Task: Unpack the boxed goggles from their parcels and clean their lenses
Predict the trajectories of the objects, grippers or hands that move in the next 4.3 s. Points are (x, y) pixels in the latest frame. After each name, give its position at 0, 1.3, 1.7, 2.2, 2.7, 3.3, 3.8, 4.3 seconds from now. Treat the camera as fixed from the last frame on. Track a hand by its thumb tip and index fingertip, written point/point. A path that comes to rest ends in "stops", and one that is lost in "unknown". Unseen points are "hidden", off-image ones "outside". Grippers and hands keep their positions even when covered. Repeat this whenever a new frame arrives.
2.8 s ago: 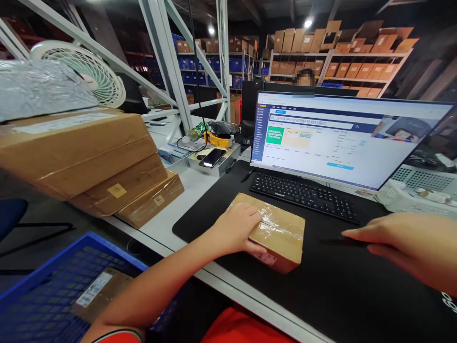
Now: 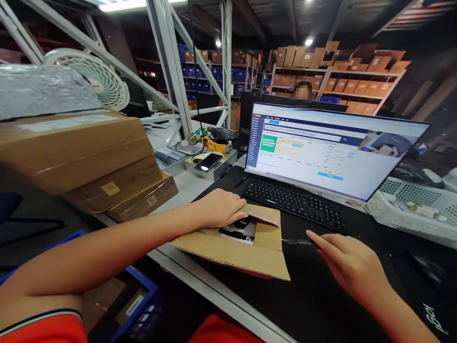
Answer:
small brown cardboard parcel: (239, 238) (220, 223) (224, 223) (222, 225) (221, 225) (219, 221) (217, 229) (220, 232)
thin black utility knife: (303, 243) (270, 255) (214, 268) (258, 247) (374, 236) (367, 234) (362, 233) (362, 233)
box sleeve printed with goggles: (239, 230) (239, 230) (239, 230) (239, 230) (239, 230) (239, 230) (218, 219) (231, 224)
left hand: (245, 214)/(238, 210) (214, 205)/(200, 191) (219, 207)/(211, 202) (208, 204)/(211, 187) (194, 213)/(202, 206) (215, 186)/(216, 174) unknown
right hand: (324, 245)/(311, 230) (290, 270)/(270, 253) (249, 269)/(222, 253) (281, 253)/(268, 237) (370, 236)/(371, 233) (261, 211)/(257, 203) (233, 233)/(246, 248) (241, 268)/(251, 213)

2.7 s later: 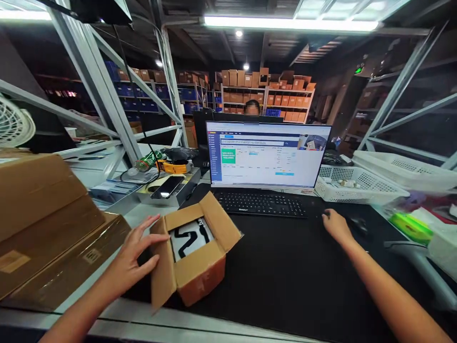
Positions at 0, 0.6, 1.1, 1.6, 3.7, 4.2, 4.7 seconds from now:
small brown cardboard parcel: (194, 252) (191, 249) (192, 257) (197, 260) hidden (144, 247) (134, 238)
box sleeve printed with goggles: (190, 238) (190, 238) (186, 249) (203, 248) (253, 238) stops
left hand: (159, 251)/(168, 240) (179, 213)/(179, 199) unknown
right hand: (323, 214)/(323, 212) (232, 223)/(227, 216) (209, 256)/(226, 266) (226, 290)/(225, 229) (271, 251)/(270, 212) stops

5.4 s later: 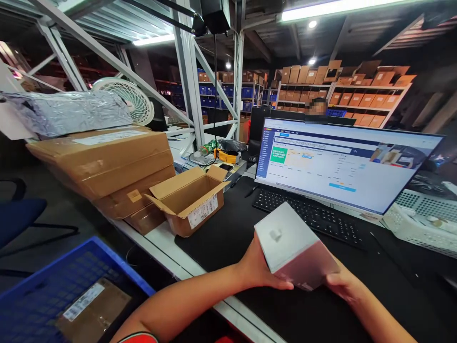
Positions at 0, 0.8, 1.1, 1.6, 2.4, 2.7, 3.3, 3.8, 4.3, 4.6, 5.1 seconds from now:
box sleeve printed with goggles: (294, 248) (308, 248) (299, 257) (310, 261) (305, 249) (304, 246) (289, 251) (287, 244) (276, 240) (269, 242) (260, 242)
silver-white inner box tray: hidden hidden hidden hidden hidden (358, 263) (352, 265) (353, 262) (345, 264) (339, 265) (335, 264)
left hand: (289, 286)/(269, 222) (296, 276)/(298, 241) (271, 267)/(281, 225) (279, 262)/(292, 230) (290, 251)/(290, 222) (291, 249)/(288, 220) (263, 257)/(269, 225) (262, 251)/(269, 219) (252, 248)/(257, 211) (247, 253)/(247, 220) (241, 251)/(238, 217)
right hand: (328, 274)/(306, 235) (332, 285)/(353, 235) (337, 312)/(347, 243) (359, 271)/(349, 275) (351, 255)/(360, 275) (357, 254)/(366, 273) (362, 268)/(370, 287) (371, 267)/(380, 287) (365, 271)/(367, 285) (363, 272)/(364, 287) (363, 272)/(364, 288)

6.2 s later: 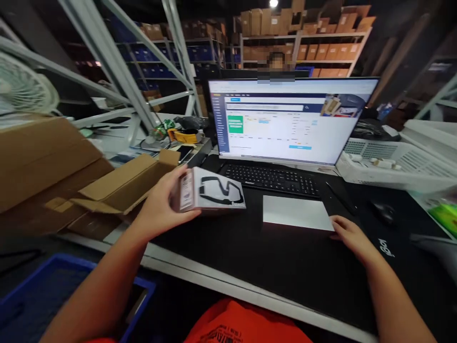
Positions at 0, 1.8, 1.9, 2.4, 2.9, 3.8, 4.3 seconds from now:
box sleeve printed with goggles: (212, 191) (214, 181) (215, 180) (211, 186) stops
silver-white inner box tray: (296, 214) (266, 249) (266, 249) (270, 247) stops
white printed paper leaflets: hidden hidden hidden (295, 201) (276, 228) (262, 250) (262, 248)
left hand: (201, 209)/(190, 169) (223, 184)/(197, 162) (224, 185)/(197, 162) (243, 284)/(248, 253) (247, 259)/(242, 262) stops

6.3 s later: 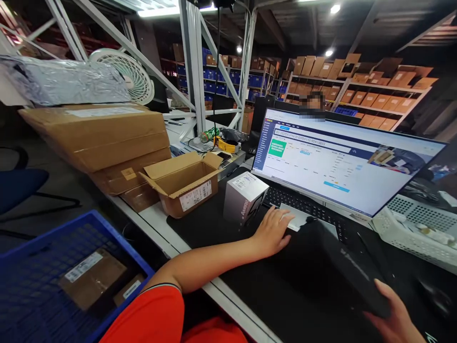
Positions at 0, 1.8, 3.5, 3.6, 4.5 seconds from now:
black zippered goggles case: hidden (331, 257) (305, 268) stops
grey drawstring pouch with goggles: hidden (327, 250) outside (437, 278) (293, 231)
left hand: (286, 237)/(293, 222) (326, 234)/(320, 227) (316, 318)/(311, 312) (319, 325)/(321, 308) (285, 230)/(287, 215)

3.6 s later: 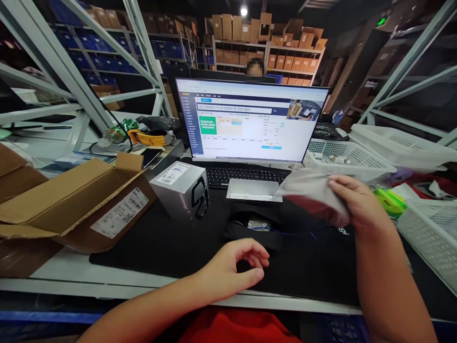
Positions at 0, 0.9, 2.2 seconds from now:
grey drawstring pouch with goggles: (333, 191) (237, 203) (216, 212)
left hand: (267, 270)/(269, 254) (229, 206)/(229, 190) (213, 200)/(223, 194)

